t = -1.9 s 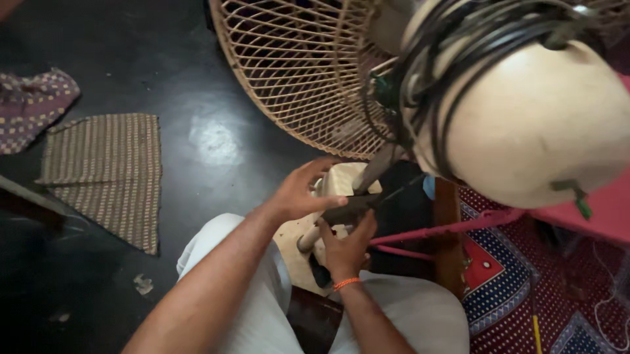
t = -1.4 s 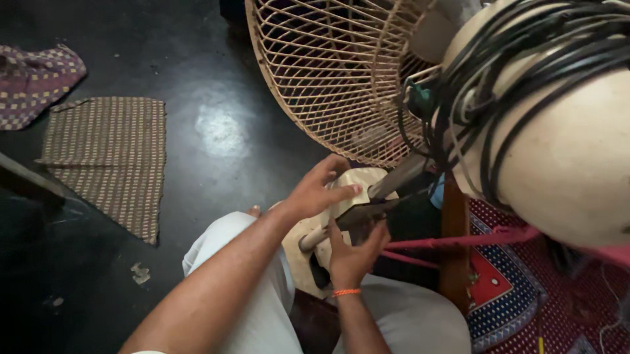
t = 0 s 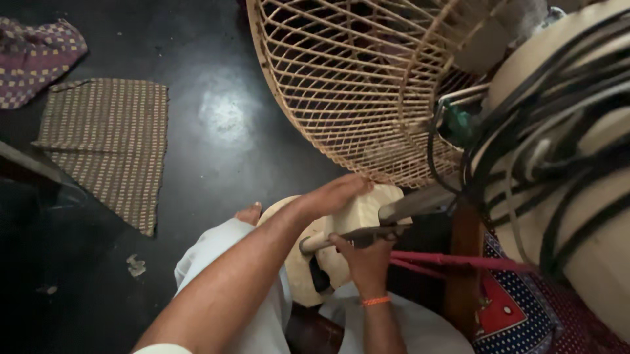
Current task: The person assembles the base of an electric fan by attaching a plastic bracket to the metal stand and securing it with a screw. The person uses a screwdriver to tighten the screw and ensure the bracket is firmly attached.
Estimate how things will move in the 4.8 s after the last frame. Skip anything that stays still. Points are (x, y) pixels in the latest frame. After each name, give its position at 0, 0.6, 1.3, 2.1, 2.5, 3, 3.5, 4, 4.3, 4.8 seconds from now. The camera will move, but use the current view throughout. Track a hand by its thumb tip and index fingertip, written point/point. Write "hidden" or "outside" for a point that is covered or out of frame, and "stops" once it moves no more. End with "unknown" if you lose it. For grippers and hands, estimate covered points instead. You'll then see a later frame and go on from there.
cream plastic switch cover: (366, 210) (364, 212) (360, 210) (364, 204) (363, 205) (363, 201) (364, 200) (366, 200) (369, 200) (365, 195)
dark metal switch mounting plate: (368, 235) (371, 236) (369, 233) (370, 230) (372, 230) (368, 236) (370, 233) (370, 233) (382, 237) (391, 241)
left hand: (367, 185)/(376, 188) (374, 198)/(383, 190) (375, 198)/(386, 184) (376, 209)/(384, 177) (370, 197)/(379, 177) (374, 180)/(385, 166) (381, 178)/(389, 163) (380, 179)/(388, 163) (383, 182)/(393, 163) (383, 174)/(388, 159)
right hand: (331, 239)/(347, 228) (345, 234)/(367, 214) (348, 230)/(383, 214) (349, 230)/(368, 208) (345, 231)/(387, 207) (383, 239)/(376, 242) (387, 237)/(387, 237) (378, 238)/(390, 238) (394, 241)/(393, 244) (388, 251)/(414, 249)

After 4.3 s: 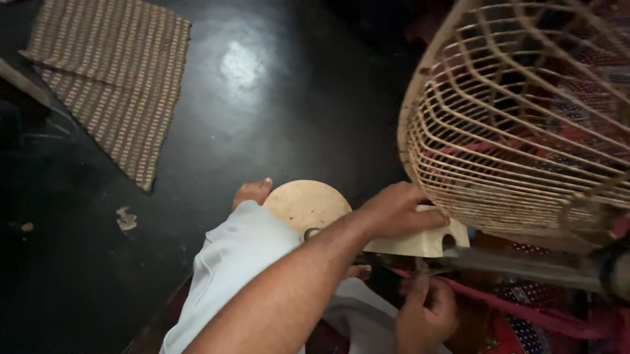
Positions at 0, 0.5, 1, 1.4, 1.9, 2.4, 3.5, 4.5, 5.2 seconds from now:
cream plastic switch cover: (419, 234) (417, 227) (402, 221) (392, 209) (395, 201) (405, 205) (406, 210) stops
dark metal switch mounting plate: (409, 266) (417, 271) (423, 281) (434, 289) (443, 294) (448, 300) (445, 298) stops
left hand: (444, 221)/(457, 201) (453, 216)/(451, 195) (453, 235)/(443, 202) (438, 217)/(432, 188) (454, 191)/(432, 162) (465, 197)/(447, 173) (468, 203)/(449, 183) (469, 203)/(451, 188) (467, 205)/(450, 194)
right hand: (423, 275)/(419, 276) (413, 282)/(440, 287) (384, 282)/(421, 268) (394, 295)/(415, 278) (402, 297)/(445, 291) (401, 305)/(446, 292) (414, 299)/(409, 297) (411, 299)/(411, 297) (397, 306)/(407, 291)

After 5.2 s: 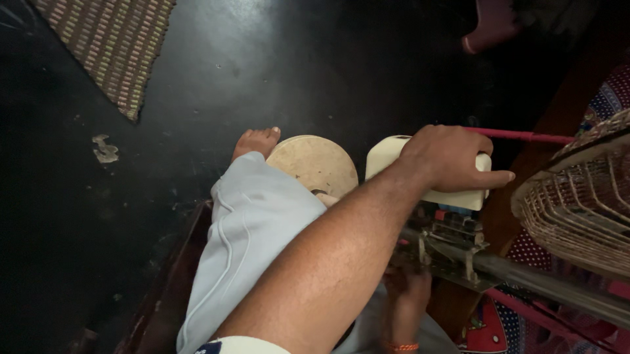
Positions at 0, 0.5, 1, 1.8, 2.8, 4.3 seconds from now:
dark metal switch mounting plate: (443, 262) (442, 262) (441, 261) (440, 260) (435, 256) (431, 253)
right hand: (396, 268)/(406, 254) (400, 265)/(408, 251) (412, 261)/(410, 247) (405, 259)/(403, 254) (404, 251)/(426, 234) (411, 252)/(408, 242)

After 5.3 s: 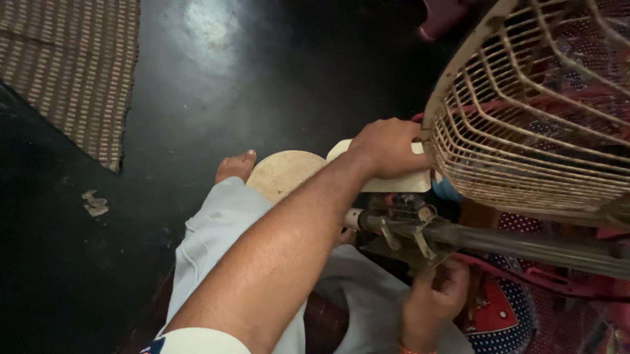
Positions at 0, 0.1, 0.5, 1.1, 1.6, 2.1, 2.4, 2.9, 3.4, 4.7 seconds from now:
cream plastic switch cover: (386, 171) (385, 171) (387, 174) (385, 177) (386, 177) (385, 176) (386, 176) (384, 175) (387, 173) (325, 172)
dark metal switch mounting plate: (406, 246) (405, 246) (403, 246) (402, 246) (403, 248) (406, 247) (403, 247) (403, 244) (406, 246) (422, 250)
left hand: (441, 163)/(429, 144) (441, 162)/(427, 142) (440, 165)/(423, 148) (440, 164)/(427, 141) (443, 163)/(424, 150) (442, 162)/(424, 153) (440, 162)/(423, 152) (436, 159)/(424, 143) (439, 155)/(416, 138) (395, 169)/(365, 152)
right hand: (431, 256)/(433, 255) (426, 258)/(432, 260) (428, 259)/(420, 258) (421, 263)/(429, 265) (421, 261)/(427, 266) (422, 261)/(434, 262) (429, 260)/(419, 254) (431, 259)/(422, 260) (421, 259)/(433, 263) (407, 263)/(460, 252)

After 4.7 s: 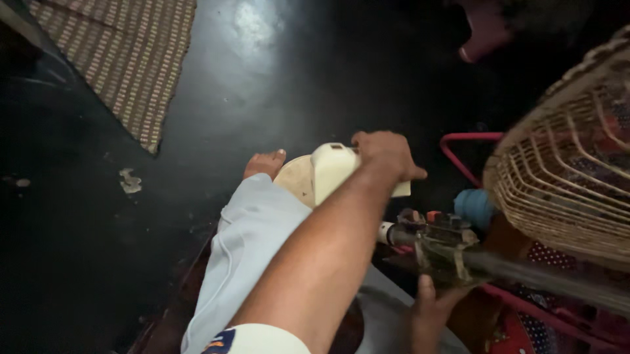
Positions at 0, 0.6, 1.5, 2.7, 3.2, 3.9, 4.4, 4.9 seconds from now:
cream plastic switch cover: (352, 173) (396, 183) (347, 174) (341, 177) (345, 177) (345, 177) stops
dark metal switch mounting plate: (439, 262) (442, 273) (438, 249) (439, 252) (439, 260) stops
left hand: (426, 178)/(394, 158) (450, 175)/(434, 152) (414, 217)/(390, 181) (410, 218)/(386, 179) (410, 217)/(388, 187) (407, 217)/(385, 184) (407, 216)/(391, 179) (407, 219)/(382, 194)
right hand: (423, 273)/(477, 269) (406, 266)/(441, 255) (396, 248)/(454, 243) (399, 244)/(459, 244) (393, 253)/(452, 254) (394, 250)/(453, 256) (392, 250)/(452, 251) (398, 247)/(456, 253)

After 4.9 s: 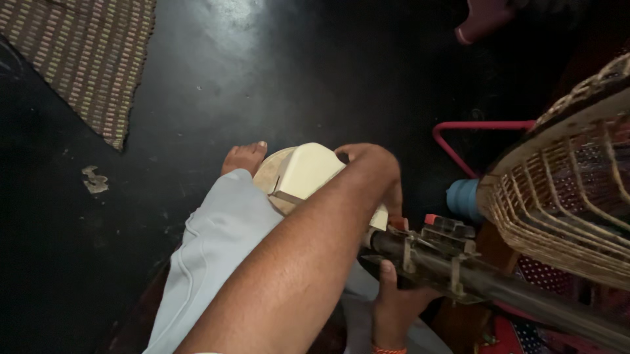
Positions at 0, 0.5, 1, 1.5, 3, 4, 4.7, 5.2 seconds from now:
cream plastic switch cover: (325, 181) (324, 177) (327, 178) (332, 183) (338, 186) (394, 242) (373, 173) (417, 191)
dark metal switch mounting plate: (431, 273) (427, 272) (426, 275) (436, 279) (394, 216) (392, 223) (410, 249) (411, 240)
left hand: (395, 235)/(369, 203) (397, 232)/(374, 199) (398, 234)/(382, 192) (399, 237)/(379, 202) (405, 199)/(382, 159) (429, 220)/(419, 171) (407, 153)/(411, 127) (445, 181)/(459, 160)
right hand: (387, 260)/(449, 264) (384, 268)/(451, 282) (390, 273)/(395, 278) (401, 273)/(393, 275) (377, 234)/(370, 233) (370, 244)/(371, 243) (371, 258)/(428, 240) (377, 243)/(434, 232)

